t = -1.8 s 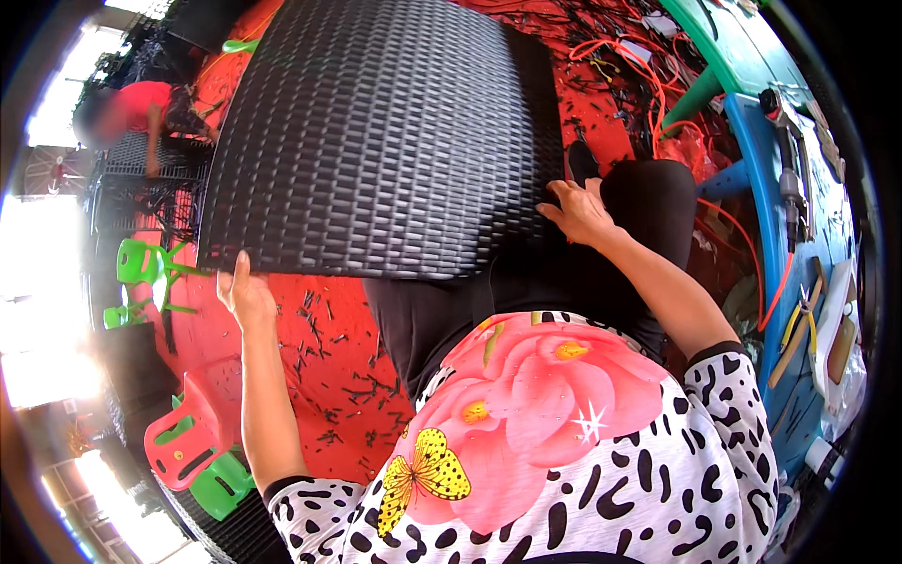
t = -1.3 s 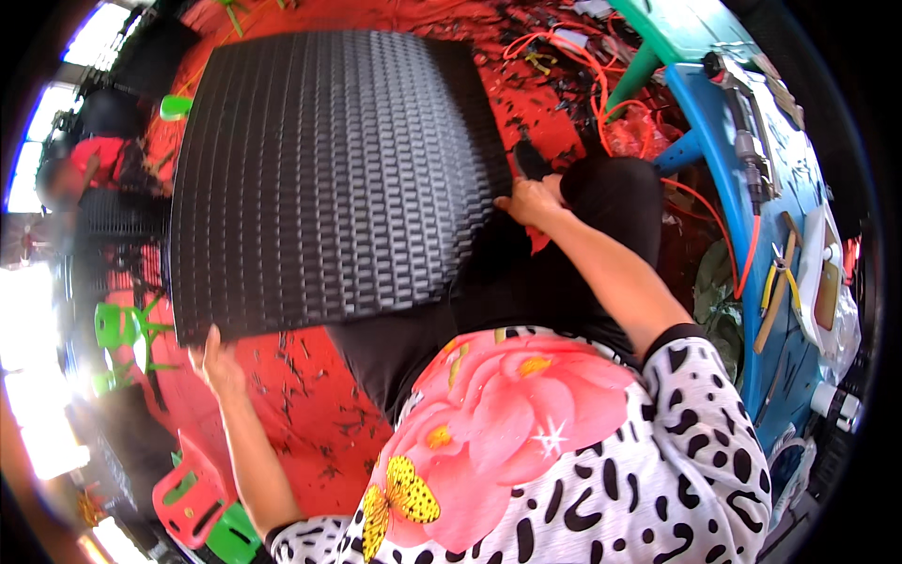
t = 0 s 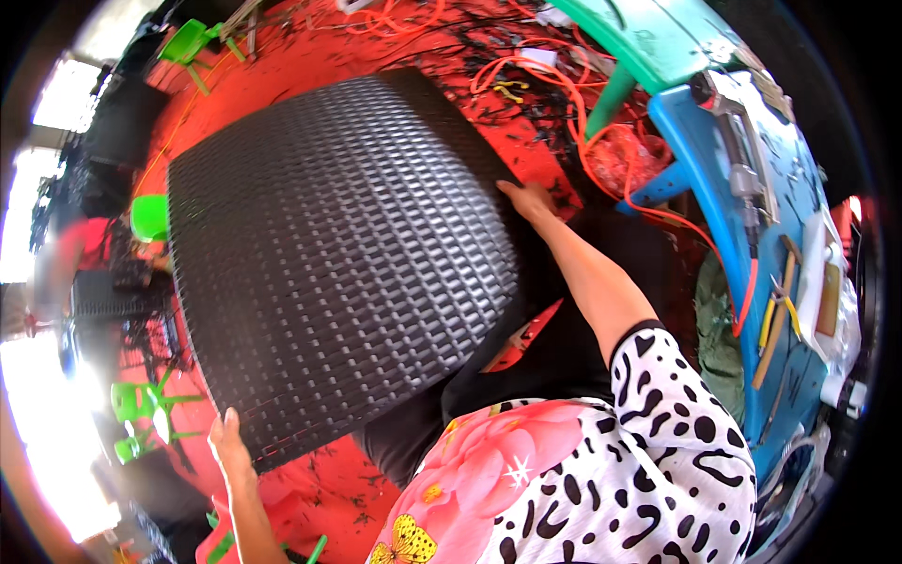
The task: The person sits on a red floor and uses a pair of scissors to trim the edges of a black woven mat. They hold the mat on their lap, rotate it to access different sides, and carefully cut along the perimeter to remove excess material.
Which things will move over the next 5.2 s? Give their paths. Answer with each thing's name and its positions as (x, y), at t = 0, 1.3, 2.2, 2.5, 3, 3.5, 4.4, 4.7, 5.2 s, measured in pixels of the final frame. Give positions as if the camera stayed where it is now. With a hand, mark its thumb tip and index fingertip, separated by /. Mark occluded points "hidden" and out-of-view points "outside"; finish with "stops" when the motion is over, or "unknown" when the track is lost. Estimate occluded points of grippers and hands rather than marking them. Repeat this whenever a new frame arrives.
black woven rattan panel: (345, 247) (284, 170) (369, 224) (387, 221) (379, 209) (373, 210) (367, 202) (375, 207) (389, 218)
metal scissors with ribbon: (774, 409) (774, 409) (774, 409) (774, 409) hidden hidden (771, 382) (768, 407) (605, 312)
left hand: (230, 410)/(239, 411) (217, 302)/(227, 313) (294, 376)/(305, 375) (279, 372)/(292, 373) (276, 365)/(285, 369) (275, 366)/(282, 372) (273, 364)/(275, 369) (275, 369)/(284, 385) (285, 376)/(291, 394)
right hand: (500, 183)/(530, 192) (392, 89)/(422, 85) (540, 146)/(558, 118) (590, 185)/(607, 155) (763, 281)/(784, 271) (760, 305)/(784, 290) (775, 379)/(780, 381) (783, 389)/(783, 392) (589, 280)/(588, 285)

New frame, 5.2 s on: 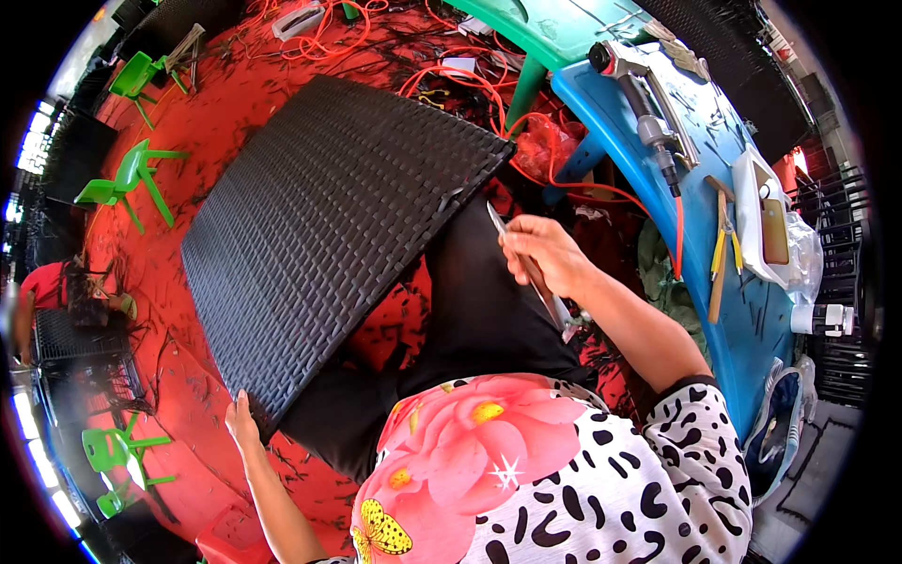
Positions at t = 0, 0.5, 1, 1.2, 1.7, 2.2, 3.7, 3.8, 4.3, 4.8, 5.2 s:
black woven rattan panel: (321, 226) (321, 228) (322, 224) (321, 230) (322, 228) (324, 230) (320, 237) (318, 236) (318, 236) (312, 242) (313, 242)
metal scissors with ribbon: (530, 268) (519, 231) (501, 205) (494, 206) (504, 224) (490, 222) (480, 280) (458, 292) (436, 318) (422, 326) (410, 305)
right hand: (506, 238)/(508, 244) (492, 215)/(493, 218) (468, 183)/(490, 202) (467, 184)/(490, 193) (478, 203)/(495, 209) (476, 207)/(490, 215) (459, 247)/(475, 256) (439, 263)/(457, 277) (409, 272)/(426, 289) (401, 267)/(422, 289) (399, 266)/(427, 273)

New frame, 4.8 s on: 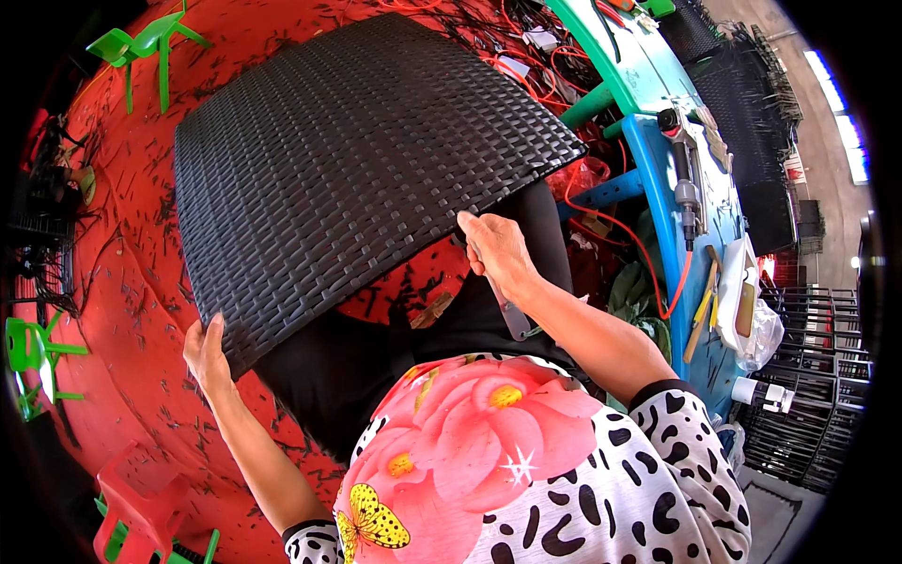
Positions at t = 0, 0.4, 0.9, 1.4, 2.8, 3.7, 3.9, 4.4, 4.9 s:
black woven rattan panel: (350, 164) (351, 164) (357, 157) (370, 151) (380, 142) (372, 147) stops
metal scissors with ribbon: (493, 279) (489, 255) (475, 253) (489, 285) (450, 281) (568, 141) (567, 142) (565, 140) (562, 136)
left hand: (214, 318)/(212, 314) (214, 317)/(212, 313) (232, 315)/(209, 305) (416, 233)/(415, 220) (416, 237)/(404, 232) (422, 224)/(419, 202) (430, 226)/(423, 211) (415, 232)/(409, 222) (343, 244)/(345, 229)
right hand: (463, 218)/(473, 248) (458, 218)/(480, 234) (442, 228)/(463, 235) (469, 269)/(476, 275) (426, 271)/(435, 278) (558, 117)/(561, 119) (555, 120)/(558, 120) stops

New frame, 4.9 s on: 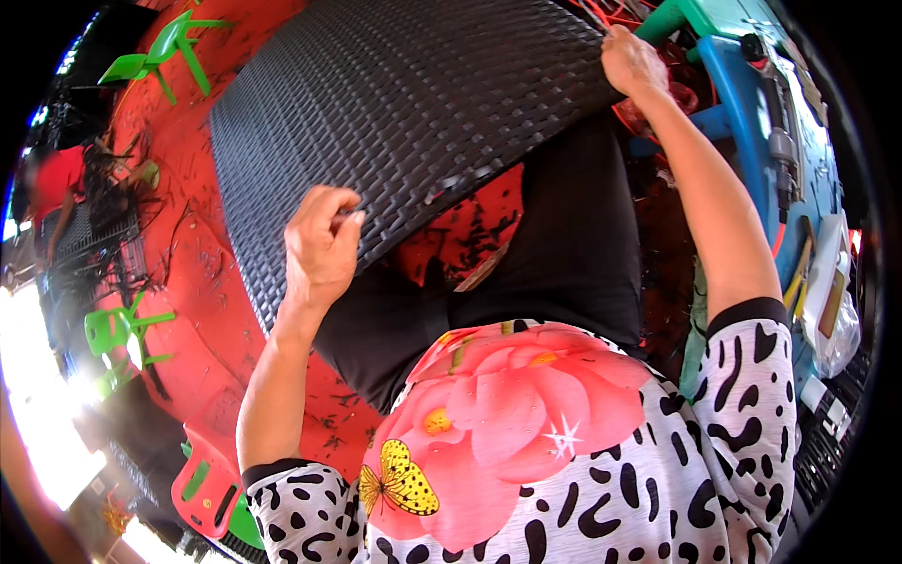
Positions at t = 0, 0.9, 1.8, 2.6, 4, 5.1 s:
black woven rattan panel: (388, 106) (368, 126) stops
metal scissors with ribbon: (627, 59) (632, 56) (633, 56) (631, 54) (633, 57) (628, 118)
left hand: (361, 219)/(359, 204) (361, 255)/(350, 250) (373, 251)/(361, 237) (332, 293)/(330, 280) (355, 281)/(344, 273) (366, 272)/(347, 272)
right hand: (608, 36)/(614, 35) (610, 35)/(616, 32) (611, 34)/(618, 29) (610, 33)/(616, 29) (610, 35)/(619, 33) (597, 119)/(596, 93)

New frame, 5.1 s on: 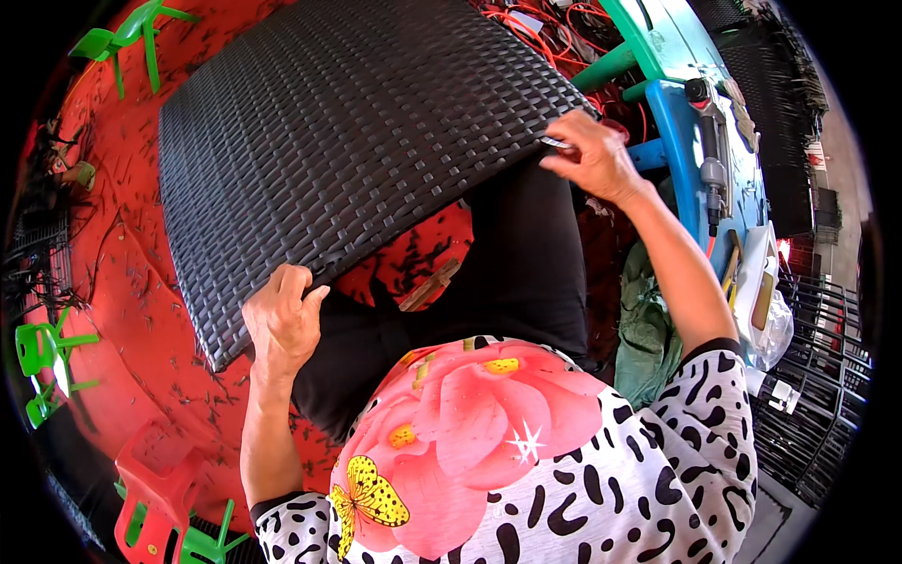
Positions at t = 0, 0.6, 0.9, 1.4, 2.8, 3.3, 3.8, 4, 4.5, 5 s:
black woven rattan panel: (345, 138) (349, 141) (349, 138) (345, 138) (332, 148) (339, 145) (361, 125) (364, 124) (367, 119) (379, 124)
metal scissors with ribbon: (581, 149) (526, 146) (499, 160) (490, 164) (409, 217) (433, 244) (578, 218) (578, 211) (590, 169) (582, 123)
right hand: (552, 149)/(555, 126) (521, 164)/(521, 144) (496, 178)/(494, 160) (489, 180)/(484, 165) (408, 230)/(406, 215) (424, 249)/(424, 237) (565, 205)/(561, 207) (565, 187)/(562, 202) (573, 170)/(581, 161) (574, 132)/(573, 113)

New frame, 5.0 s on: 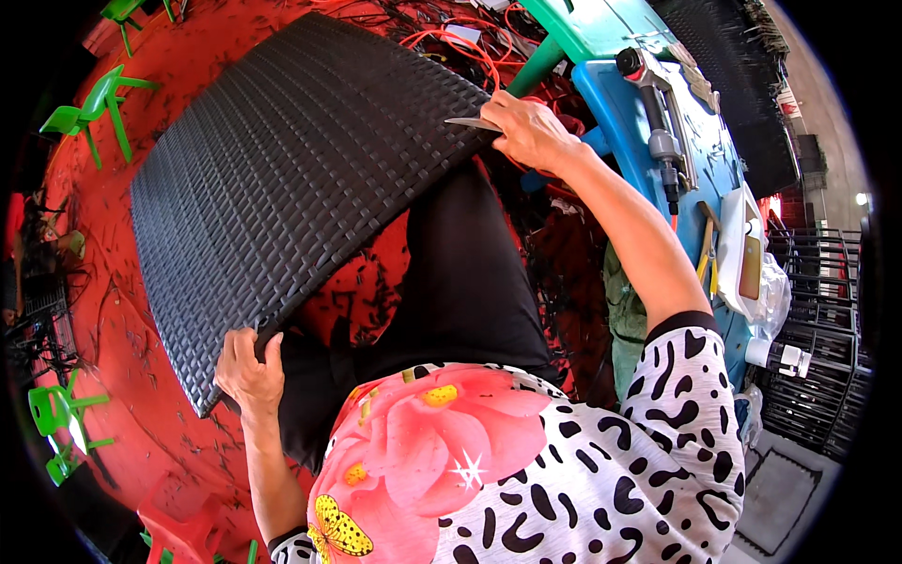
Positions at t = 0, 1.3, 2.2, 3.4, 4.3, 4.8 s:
black woven rattan panel: (296, 180) (291, 189) (282, 198) (288, 190) (246, 201) (224, 218)
metal scissors with ribbon: (505, 128) (447, 169) (413, 198) (463, 264) (374, 309) (328, 298)
left hand: (273, 336)/(254, 338) (275, 332)/(256, 336) (276, 332)/(256, 334) (308, 321)/(293, 303) (253, 365)/(237, 348) (241, 365)/(230, 355)
right hand: (499, 140)/(493, 121) (447, 182)/(442, 168) (411, 210)/(402, 195) (441, 235)/(431, 244) (359, 316)/(351, 312) (309, 318)/(313, 302)

